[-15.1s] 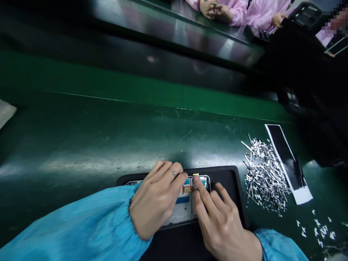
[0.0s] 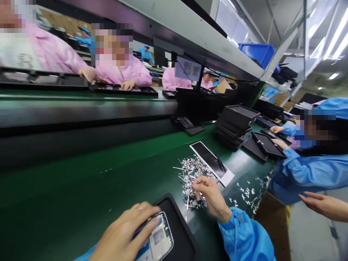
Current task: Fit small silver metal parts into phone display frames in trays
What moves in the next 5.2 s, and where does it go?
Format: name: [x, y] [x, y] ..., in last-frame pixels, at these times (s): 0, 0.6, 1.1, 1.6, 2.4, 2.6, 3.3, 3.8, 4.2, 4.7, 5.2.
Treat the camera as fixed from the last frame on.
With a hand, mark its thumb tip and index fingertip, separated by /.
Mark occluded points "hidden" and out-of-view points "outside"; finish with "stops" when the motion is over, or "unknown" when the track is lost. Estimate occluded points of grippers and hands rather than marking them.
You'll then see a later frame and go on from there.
black tray with phone display frame: [163, 239] outside stops
small silver metal strip: [195, 190] [188, 183] [186, 181] [184, 182] [182, 198] [179, 203] [187, 199] [140, 228] [124, 241] [145, 223] [146, 223]
left hand: [154, 220]/[159, 214] [190, 178]/[187, 184] [189, 177]/[186, 184] [186, 179]/[183, 182] [176, 203]/[184, 201] [178, 204]/[181, 206] [189, 197]/[190, 207] [136, 228]/[137, 228] [120, 243]/[122, 251] [145, 219]/[144, 229] [143, 217]/[143, 229]
right hand: [193, 180]/[192, 187] [188, 181]/[189, 185] [189, 181]/[189, 188] [194, 179]/[195, 182] [183, 194]/[182, 199] [181, 198]/[181, 202] [187, 194]/[187, 199] [242, 191]/[241, 193] [231, 198]/[227, 196] [164, 244]/[151, 241] [161, 248]/[148, 241]

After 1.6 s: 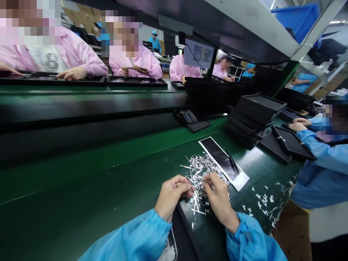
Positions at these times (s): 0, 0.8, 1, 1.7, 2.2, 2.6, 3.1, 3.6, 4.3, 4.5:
small silver metal strip: [191, 187] [187, 208] [185, 213] [193, 212] [138, 245] [123, 252] [149, 229] stops
left hand: [194, 184]/[190, 187] [180, 216]/[191, 212] [183, 214]/[187, 214] [196, 210]/[196, 221] [130, 249]/[136, 241] [118, 255]/outside [149, 224]/[148, 235] [146, 223]/[147, 235] [144, 223]/[146, 237] [144, 225]/[148, 235]
right hand: [203, 183]/[203, 186] [189, 204]/[188, 208] [186, 210]/[187, 213] [193, 206]/[194, 209] [260, 202]/[258, 202] [246, 209]/[241, 205] [167, 258]/[154, 250] [165, 260]/[152, 248] stops

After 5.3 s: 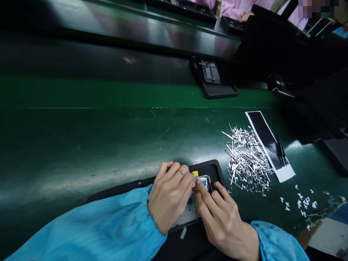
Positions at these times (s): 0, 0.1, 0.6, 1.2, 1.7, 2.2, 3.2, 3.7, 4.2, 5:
black tray with phone display frame: [170, 212] [170, 212] [170, 212] [170, 212] [170, 212] [170, 212] [167, 202] [53, 209] outside hidden
black tray with phone display frame and tape scrap: [214, 78] [214, 78] [214, 78] [214, 78] [214, 78] [214, 78] [214, 78] [214, 78] [214, 78] [174, 79]
left hand: [191, 178]/[194, 185] [190, 179]/[196, 179] [186, 178]/[189, 185] [180, 181]/[187, 185] [179, 182]/[187, 184] [179, 178]/[181, 187] [140, 182]/[153, 175] unknown
right hand: [207, 210]/[193, 194] [207, 211]/[193, 194] [209, 208]/[194, 193] [206, 208]/[193, 194] [207, 208]/[193, 193] [208, 208]/[192, 193] [204, 210]/[191, 194] [220, 189]/[212, 183] [226, 174]/[223, 165] [251, 162]/[242, 166]

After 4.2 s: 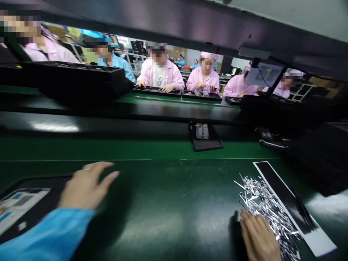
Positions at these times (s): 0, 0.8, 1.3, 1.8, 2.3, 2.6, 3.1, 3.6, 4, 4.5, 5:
black tray with phone display frame and tape scrap: [205, 136] [199, 138] [200, 166] [203, 240] [196, 236] stops
small silver metal strip: hidden hidden [262, 217] [236, 228] [238, 225] [237, 222] [237, 225] hidden hidden hidden hidden
left hand: [115, 172]/[112, 166] [186, 141]/[182, 140] unknown
right hand: [242, 228]/[237, 216] [265, 215]/[256, 219] [266, 214]/[263, 222] [239, 232]/[235, 222] [242, 226]/[238, 224] [244, 222]/[241, 233] [243, 227]/[241, 235] [235, 248]/[226, 242] outside outside outside

